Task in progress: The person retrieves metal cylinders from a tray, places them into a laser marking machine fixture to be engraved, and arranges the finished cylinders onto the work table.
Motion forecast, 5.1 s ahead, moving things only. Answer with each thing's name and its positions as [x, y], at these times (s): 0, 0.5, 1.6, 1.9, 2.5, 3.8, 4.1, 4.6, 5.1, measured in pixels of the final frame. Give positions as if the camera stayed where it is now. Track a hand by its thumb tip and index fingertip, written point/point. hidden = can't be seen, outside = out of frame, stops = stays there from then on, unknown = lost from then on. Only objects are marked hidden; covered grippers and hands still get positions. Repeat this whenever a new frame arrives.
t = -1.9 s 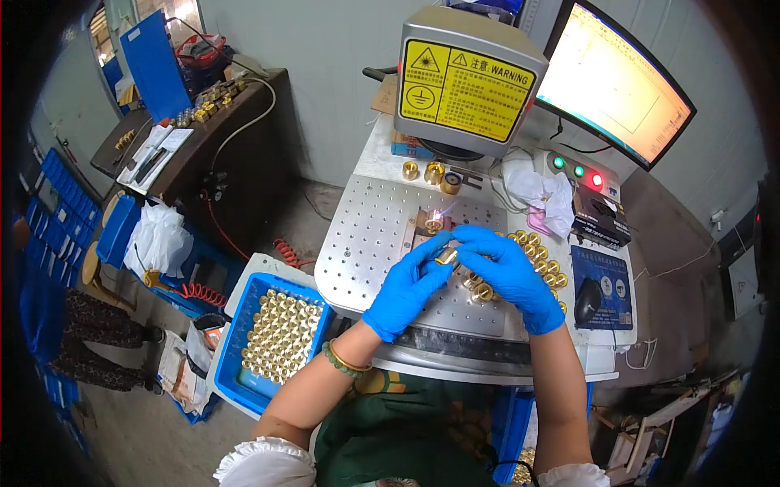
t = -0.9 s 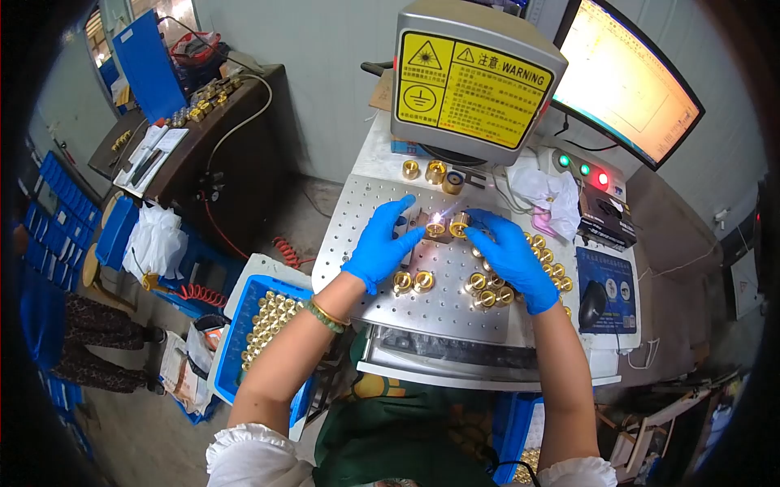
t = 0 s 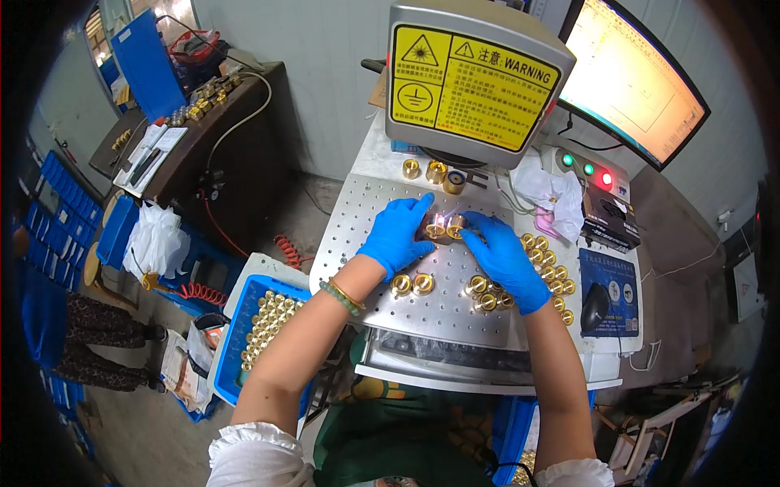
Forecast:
brass cylinder: [435, 228] [424, 214] [423, 285] [367, 294] hidden hidden hidden hidden hidden
brass cylinder: [455, 226] [450, 223] [436, 227] [436, 227] [436, 227] [436, 227] [436, 224] [411, 257] [432, 284]
brass cylinder: [401, 285] [401, 285] [393, 312] [357, 335] hidden hidden hidden hidden hidden
brass cylinder: [423, 284] [423, 284] [409, 298] [365, 312] hidden hidden hidden hidden hidden
brass cylinder: hidden hidden hidden hidden hidden [469, 275] [459, 235] [435, 226] [436, 228]
left hand: [427, 245]/[430, 195] [433, 228]/[430, 200] [397, 310]/[406, 301] [350, 338]/[353, 321] [283, 395]/[276, 395] [464, 281]/[463, 256] [436, 234]/[430, 202] [414, 270]/[410, 253] [435, 298]/[437, 266]
right hand: [464, 234]/[465, 217] [457, 229]/[458, 213] [548, 325]/[555, 290] [561, 314]/[567, 285] [563, 302]/[563, 274] [476, 293]/[476, 268] [466, 248]/[469, 225] [443, 232]/[445, 216] [477, 299]/[478, 286]

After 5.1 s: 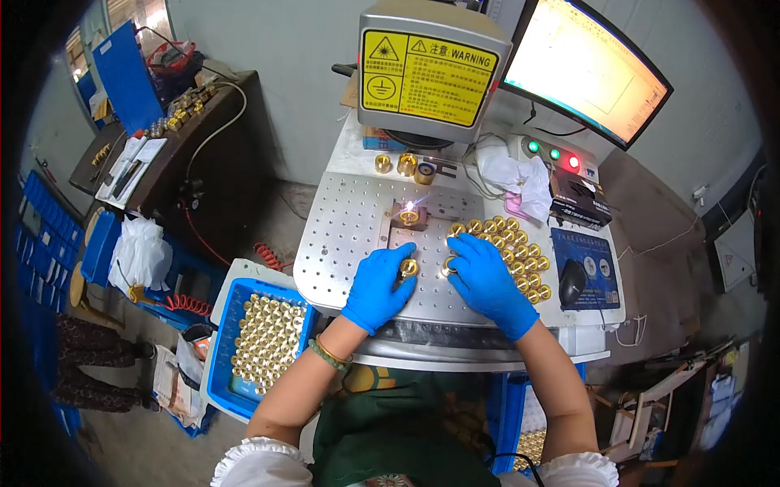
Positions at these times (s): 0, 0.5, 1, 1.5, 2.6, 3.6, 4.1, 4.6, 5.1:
brass cylinder: [409, 215] [409, 215] [409, 215] [409, 215] [407, 211] [388, 267] stops
brass cylinder: [450, 265] [435, 244] [430, 217] [433, 212] [427, 211] [409, 215] stops
brass cylinder: hidden hidden hidden [466, 267] [466, 267] [468, 265] [421, 255] [429, 218] [431, 218]
left hand: [414, 279]/[413, 248] [427, 246]/[427, 228] [407, 227]/[406, 212] [400, 228]/[386, 193] [417, 223]/[407, 190] [391, 276]/[390, 247] [416, 256]/[414, 230] [389, 223]/[379, 195] [399, 236]/[388, 194]
right hand: [454, 278]/[453, 265] [445, 261]/[440, 236] [441, 228]/[437, 206] [442, 220]/[440, 202] [436, 214]/[436, 201] [466, 270]/[473, 262] [432, 273]/[425, 243] [439, 230]/[439, 210] [440, 223]/[439, 209]

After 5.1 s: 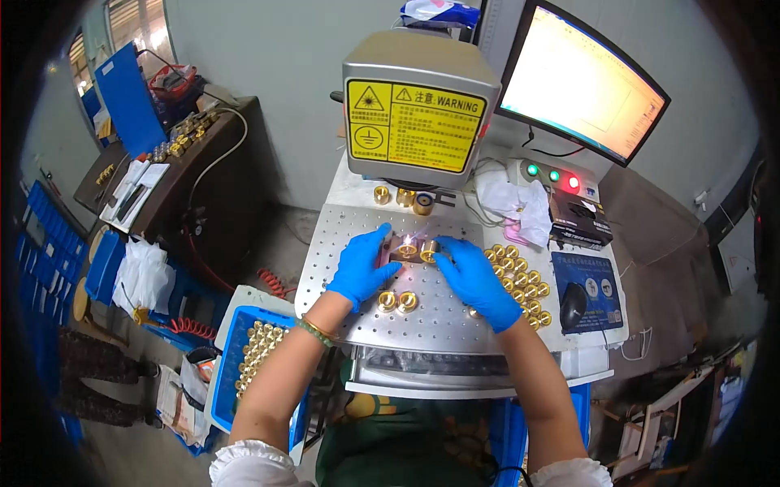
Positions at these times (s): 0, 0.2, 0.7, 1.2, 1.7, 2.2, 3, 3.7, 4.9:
brass cylinder: [408, 248] [408, 248] [408, 248] [397, 244] [377, 267] [375, 274] [375, 280] [393, 289] [430, 247]
brass cylinder: [429, 252] [428, 251] [428, 247] [418, 245] [404, 246] stops
left hand: [398, 268]/[387, 227] [400, 268]/[390, 228] [410, 264]/[402, 220] [403, 255]/[400, 232] [385, 281]/[381, 252] [383, 289]/[377, 256] [382, 298]/[377, 263] [399, 305]/[385, 260] [402, 265]/[396, 223]
right hand: [437, 256]/[437, 242] [437, 256]/[438, 240] [438, 252]/[438, 238] [427, 246]/[429, 234] [416, 252]/[415, 234] [430, 273]/[429, 241] [461, 281]/[463, 250] [406, 305]/[399, 275] [437, 259]/[439, 239]

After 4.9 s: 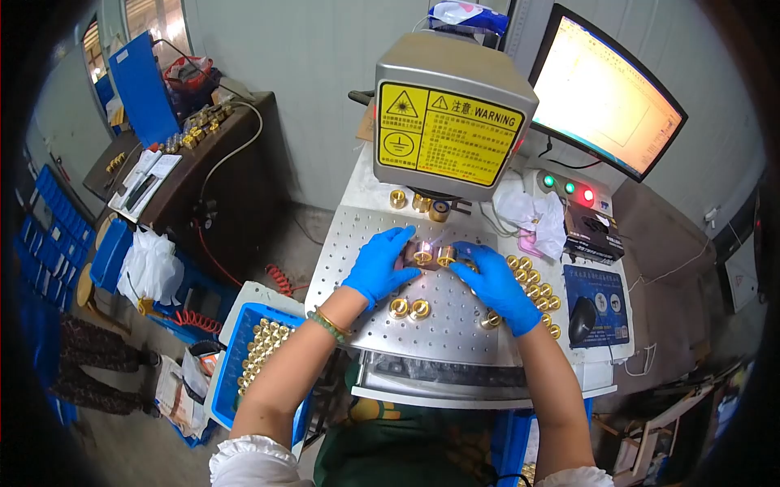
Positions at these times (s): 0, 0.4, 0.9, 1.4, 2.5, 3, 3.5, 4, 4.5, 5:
brass cylinder: [446, 256] [446, 254] [437, 253] [426, 255] stops
brass cylinder: [423, 254] [422, 252] [397, 246] [363, 287] [368, 283] [369, 283] [369, 283] [369, 283] [380, 289] [381, 289]
left hand: [416, 272]/[413, 229] [429, 272]/[423, 228] [406, 265]/[402, 241] [373, 298]/[368, 279] [378, 301]/[374, 277] stops
right hand: [452, 268]/[455, 248] [454, 263]/[454, 246] [446, 262]/[446, 245] [436, 264]/[435, 245] [430, 259]/[430, 239] [430, 256]/[429, 237] [430, 258]/[431, 239] [428, 261]/[430, 238] [573, 308]/[590, 290] [572, 318]/[589, 300]

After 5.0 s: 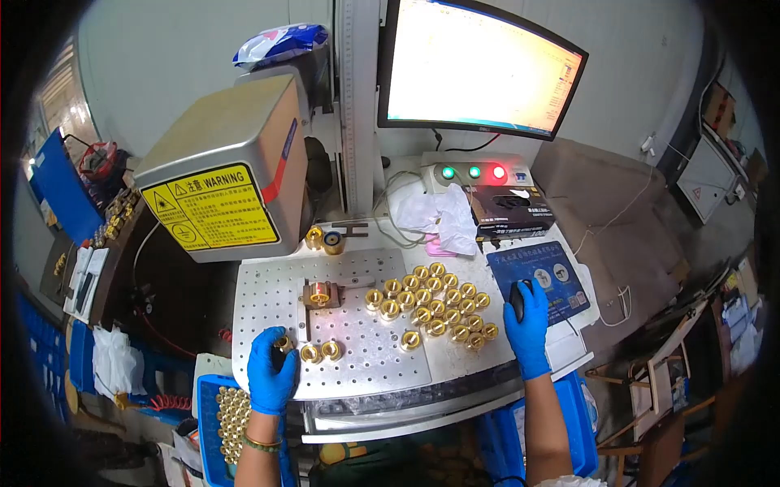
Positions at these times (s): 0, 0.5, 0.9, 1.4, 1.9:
right hand: [510, 307]/[522, 283] [509, 306]/[522, 282] [509, 304]/[526, 279] [446, 327]/[448, 301] [330, 302]/[326, 280]

